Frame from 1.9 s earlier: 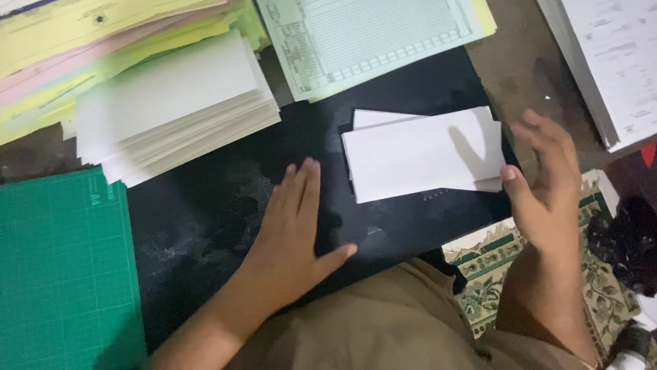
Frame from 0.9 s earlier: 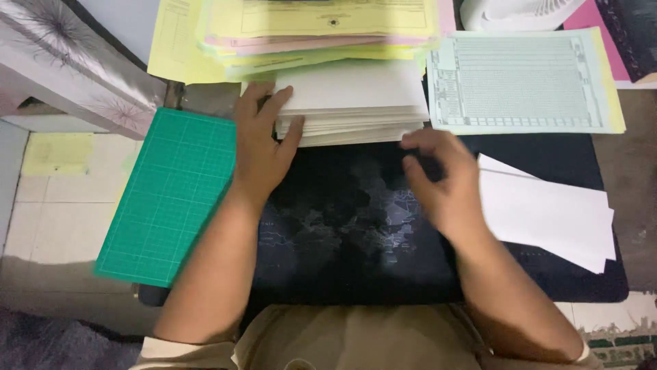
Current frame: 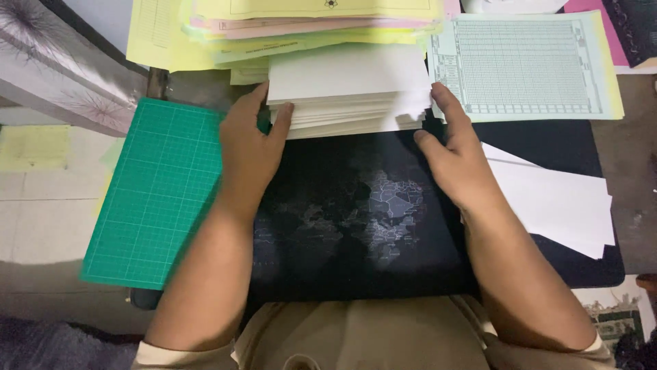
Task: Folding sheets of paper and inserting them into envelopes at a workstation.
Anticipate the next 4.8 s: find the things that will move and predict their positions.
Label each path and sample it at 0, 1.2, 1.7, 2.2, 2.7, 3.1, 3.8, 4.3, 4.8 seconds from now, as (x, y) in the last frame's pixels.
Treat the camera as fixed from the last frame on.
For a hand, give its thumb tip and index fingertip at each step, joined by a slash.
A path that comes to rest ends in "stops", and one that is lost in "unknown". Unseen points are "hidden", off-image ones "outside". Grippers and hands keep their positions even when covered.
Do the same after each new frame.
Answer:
bundle of white envelopes: (349, 72) (344, 69) (347, 72) (365, 96) (376, 197) (366, 210) (354, 198) (352, 200) (349, 194)
left hand: (289, 101)/(271, 82) (284, 95)/(270, 82) (289, 104)/(267, 80) (285, 118)/(254, 78) (311, 219)/(305, 186) (304, 218)/(298, 207) (333, 232)/(323, 200) (330, 231)/(315, 202) (337, 259)/(331, 251)
right hand: (418, 134)/(435, 87) (432, 120)/(425, 83) (424, 57)/(434, 49) (436, 138)/(444, 112) (436, 218)/(446, 193) (422, 213)/(439, 174) (387, 241)/(377, 203) (386, 247)/(378, 213) (398, 225)/(385, 211)

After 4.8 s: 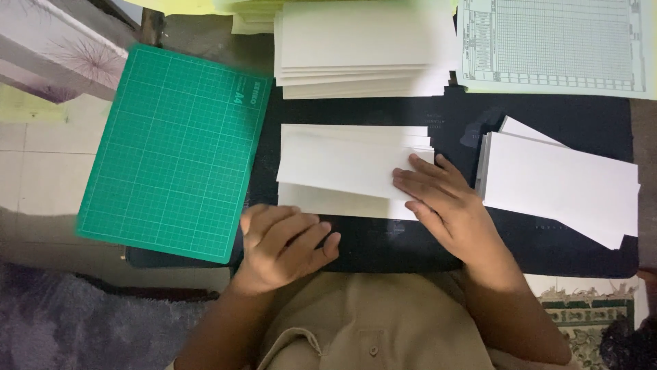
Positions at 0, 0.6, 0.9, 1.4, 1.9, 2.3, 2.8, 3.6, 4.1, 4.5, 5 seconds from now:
bundle of white envelopes: (355, 164) (361, 163) (362, 165) (357, 165) (358, 161) (356, 165) (353, 161) (352, 163) (352, 162) (351, 161) (355, 203)
left hand: (337, 233)/(332, 224) (343, 215)/(348, 200) (348, 217)/(349, 202) (338, 204)/(334, 196) (346, 215)/(345, 197) (340, 203)/(339, 193) (344, 212)/(339, 193) (330, 208)/(331, 206) (342, 207)/(345, 197) (340, 199)/(311, 209) (251, 178)/(312, 171)
right hand: (405, 202)/(393, 185) (432, 188)/(423, 176) (430, 186)/(410, 193) (404, 199)/(400, 193) (435, 190)/(418, 196) (407, 201)/(403, 198) (423, 190)/(408, 200) (410, 192)/(399, 194) (414, 193)/(406, 196) (411, 190)/(404, 195) (419, 237)/(417, 245)

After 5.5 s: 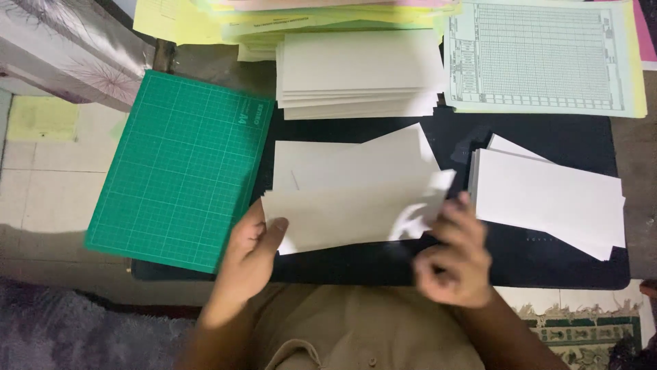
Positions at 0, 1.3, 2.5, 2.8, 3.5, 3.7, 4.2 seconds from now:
bundle of white envelopes: (355, 214) (364, 230) (556, 188) (549, 188) (533, 191) stops
left hand: (283, 220)/(298, 195) (307, 237)/(301, 231) (543, 147)/(538, 117) (534, 146)/(532, 121) (514, 145)/(515, 119) (506, 145)/(508, 125) (509, 151)/(502, 142)
right hand: (416, 258)/(424, 251) (444, 240)/(458, 234) outside (646, 227)/outside (617, 236)/(638, 206) (609, 236)/(632, 204) (609, 231)/(602, 208)

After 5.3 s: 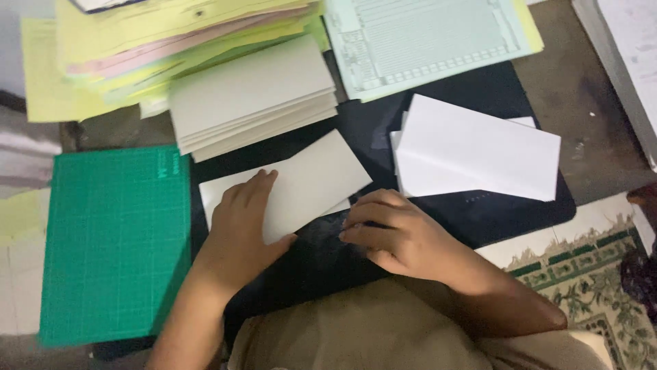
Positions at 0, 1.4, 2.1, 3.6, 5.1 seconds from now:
bundle of white envelopes: (287, 190) (280, 202) (281, 202) (275, 201) (294, 217)
left hand: (291, 237)/(274, 173) (285, 245)/(237, 182) (285, 245)/(238, 182) (273, 238)/(195, 207) (230, 229)/(214, 214)
right hand: (364, 237)/(345, 235) (317, 96)/(296, 73) (306, 82)/(260, 66) (319, 211)/(324, 156) (354, 200)/(357, 156)

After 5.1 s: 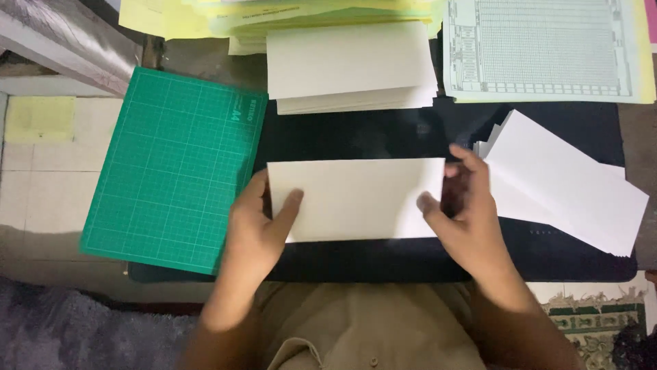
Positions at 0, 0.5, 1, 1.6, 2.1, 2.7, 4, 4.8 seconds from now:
bundle of white envelopes: (563, 183) (563, 183) (563, 183) (563, 183) (567, 177) (561, 176) (553, 172) (551, 170)
bundle of white envelopes: (356, 199) (350, 198) (352, 199) (353, 184) stops
left hand: (297, 193)/(283, 174) (340, 235)/(329, 190) (342, 242)/(328, 203) (511, 254)/(484, 178) (525, 175)/(486, 137) (519, 181)/(488, 139) (494, 194)/(478, 141) (505, 252)/(511, 213)
right hand: (424, 200)/(442, 158) (386, 236)/(381, 205) (460, 223)/(460, 187) outside (656, 205)/outside (648, 206)/outside (619, 202)/(616, 171) (530, 202)/(552, 127)

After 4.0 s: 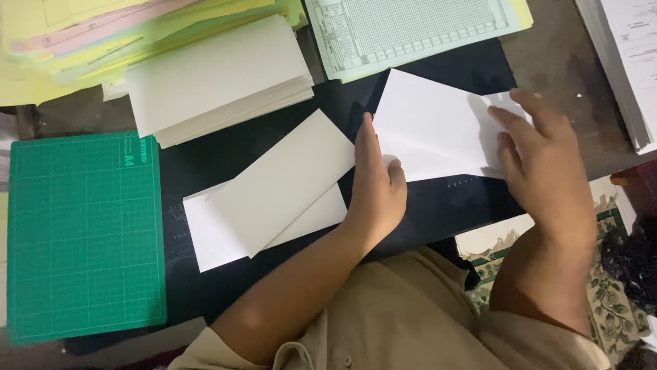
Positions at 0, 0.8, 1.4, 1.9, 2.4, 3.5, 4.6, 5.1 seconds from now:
bundle of white envelopes: (448, 125) (443, 125) (460, 108) (452, 132) (449, 131) (451, 136) stops
left hand: (397, 164)/(366, 118) (417, 218)/(410, 180) (414, 220)/(408, 179) (411, 218)/(405, 182) (410, 216)/(403, 182) (410, 217)/(405, 182) (361, 287)/(369, 257) (302, 305)/(309, 280)
right hand: (507, 138)/(496, 110) (426, 163)/(429, 84) (465, 163)/(460, 67) (451, 184)/(432, 104) (454, 184)/(428, 106) (425, 171)/(412, 119) (428, 188)/(413, 114) (418, 196)/(408, 113)

